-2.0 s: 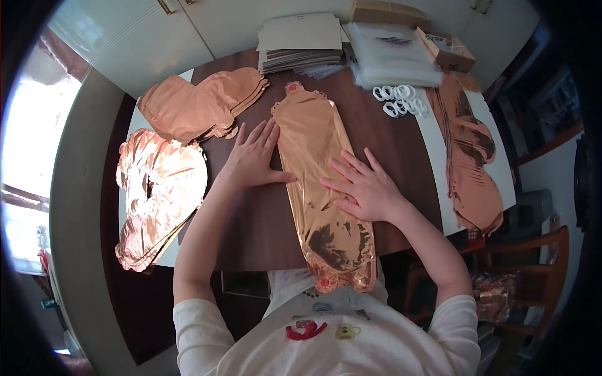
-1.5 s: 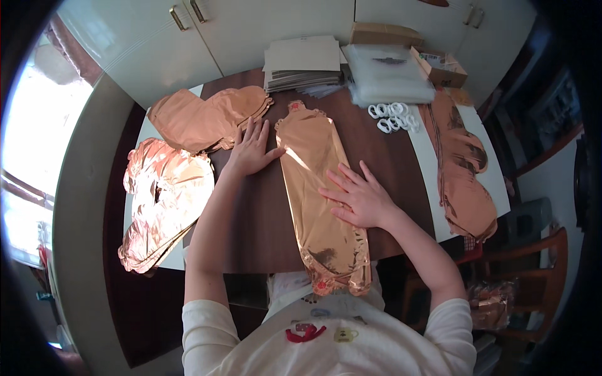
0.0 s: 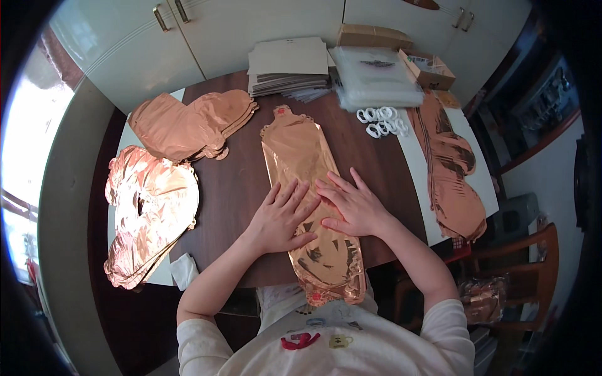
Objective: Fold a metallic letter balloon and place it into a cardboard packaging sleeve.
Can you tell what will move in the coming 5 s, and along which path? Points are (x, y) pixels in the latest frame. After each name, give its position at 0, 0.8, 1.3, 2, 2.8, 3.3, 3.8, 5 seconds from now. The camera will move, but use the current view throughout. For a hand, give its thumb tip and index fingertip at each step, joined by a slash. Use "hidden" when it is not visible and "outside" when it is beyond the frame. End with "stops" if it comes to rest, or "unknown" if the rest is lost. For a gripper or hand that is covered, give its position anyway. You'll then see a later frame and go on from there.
long rose-gold foil letter balloon: (309, 193) (309, 192) (309, 192) (310, 194) (310, 197) (312, 201) (311, 191) (325, 218)
cardboard card with FALL print and grey back: (289, 55) (289, 55) (289, 55) (289, 55) (289, 55) (289, 55) (289, 55) (306, 128)
right hand: (323, 223)/(322, 187) (321, 155)/(316, 132) (334, 166)/(328, 156) (329, 170)/(322, 154) (331, 172)/(321, 150) unknown

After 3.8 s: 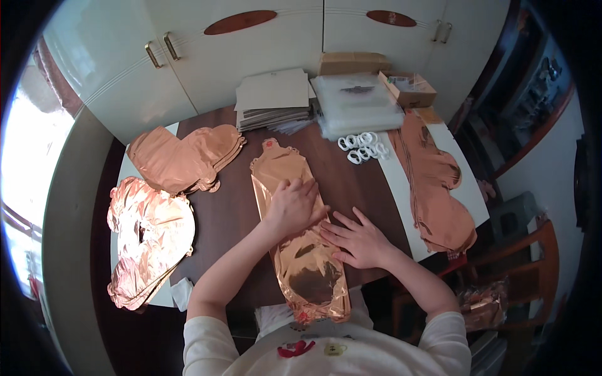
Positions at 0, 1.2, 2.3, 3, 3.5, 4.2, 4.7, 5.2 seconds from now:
long rose-gold foil letter balloon: (295, 218) (305, 243) (305, 243) (303, 256) (309, 277) (305, 277) stops
cardboard card with FALL print and grey back: (273, 90) (288, 162) (290, 209) (292, 222) (294, 232) stops
left hand: (326, 209)/(314, 185) (295, 195)/(304, 168) (280, 273)/(275, 242) unknown
right hand: (333, 255)/(322, 231) (345, 247)/(336, 227) (338, 250)/(329, 228) (338, 291)/(325, 287) (342, 312)/(328, 311) (351, 289)/(335, 252) (345, 288)/(335, 251) (343, 266)/(334, 251)

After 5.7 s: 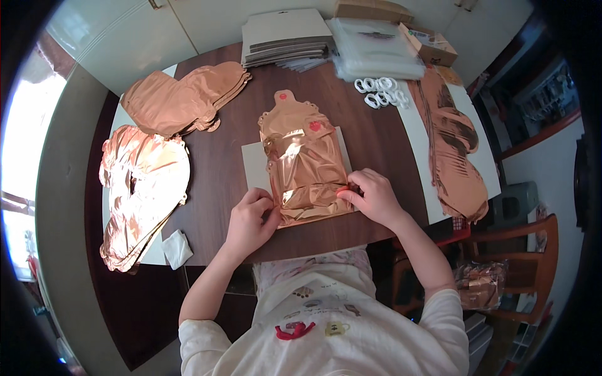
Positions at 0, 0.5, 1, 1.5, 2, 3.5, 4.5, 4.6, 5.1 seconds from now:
long rose-gold foil letter balloon: (304, 164) (302, 171) (300, 174) (299, 174) (300, 186) (298, 189) (299, 189) stops
cardboard card with FALL print and grey back: (297, 177) (297, 184) (294, 184) (295, 185) (296, 204) (296, 206) (299, 201) stops
left hand: (275, 211)/(272, 210) (276, 220)/(272, 219) (278, 222)/(275, 212) (277, 216)/(270, 210) (327, 278)/(322, 234) (286, 259)/(263, 213) (289, 253)/(282, 224) (313, 274)/(312, 244) (318, 280)/(314, 245)
right hand: (338, 197)/(349, 186) (335, 204)/(350, 194) (332, 201)/(344, 190) (334, 196)/(340, 163) (340, 216)/(346, 183) (331, 216)/(331, 180) (336, 211)/(324, 186) (336, 210)/(323, 185) (341, 179)/(338, 153)

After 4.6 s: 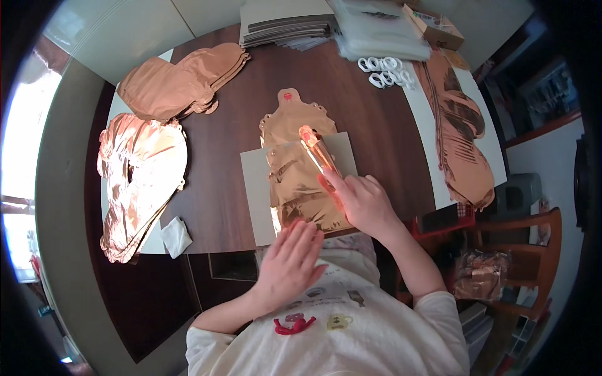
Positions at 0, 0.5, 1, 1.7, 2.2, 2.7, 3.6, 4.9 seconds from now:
left hand: (317, 261)/(315, 230) (321, 266)/(317, 231) (325, 268)/(328, 231) (333, 262)/(341, 214) (339, 262)/(352, 209) (339, 261)/(343, 204) (300, 263)/(285, 224) (339, 266)/(347, 220)
right hand: (341, 194)/(327, 168) (346, 161)/(342, 134) (339, 142)/(338, 131) (341, 153)/(336, 128) (340, 170)/(342, 131) (343, 227)/(357, 168) (354, 204)/(356, 169) (353, 197)/(353, 168)

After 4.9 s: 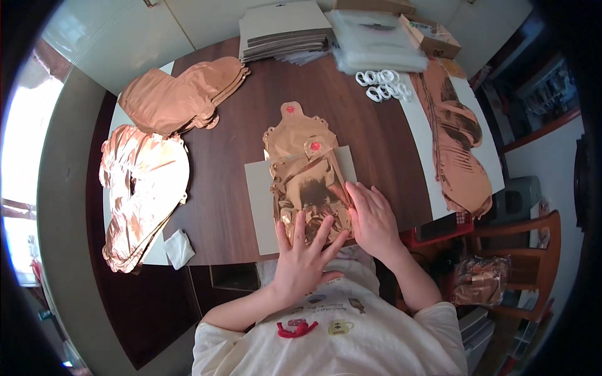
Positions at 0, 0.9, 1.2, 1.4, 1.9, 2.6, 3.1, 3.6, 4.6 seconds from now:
cardboard card with FALL print and grey back: (303, 197) (303, 200) (303, 200) (303, 200) (303, 200) (303, 200) (305, 199) (354, 83) (391, 145)
right hand: (351, 209)/(350, 181) (330, 168)/(331, 143) (329, 162)/(334, 159) (335, 159)/(338, 152) (311, 208)/(313, 167) (331, 152)/(333, 111) (346, 150)/(352, 139) (423, 87)/(422, 83) (413, 204)/(410, 197)

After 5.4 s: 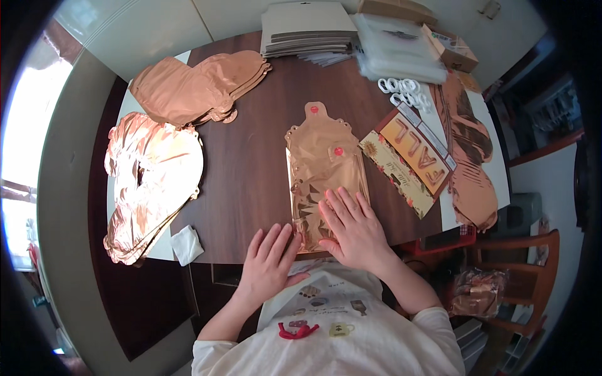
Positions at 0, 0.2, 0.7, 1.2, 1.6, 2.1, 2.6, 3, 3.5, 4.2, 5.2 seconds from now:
left hand: (307, 274)/(298, 234) (321, 287)/(313, 249) (313, 276)/(299, 226) (295, 160)/(298, 150) (293, 162)/(294, 157) (287, 163)/(290, 159) (293, 245)/(298, 222) (294, 260)/(300, 226) (291, 236)/(293, 194) (290, 189)/(285, 149) (323, 270)/(306, 222)
right hand: (321, 241)/(324, 200) (322, 242)/(325, 200) (322, 240)/(325, 200) (323, 239)/(326, 200) (322, 241)/(326, 200) (322, 242)/(325, 201) (322, 242)/(325, 200) (322, 242)/(326, 200) (323, 243)/(326, 200) (322, 242)/(326, 201) (319, 224)/(330, 186)

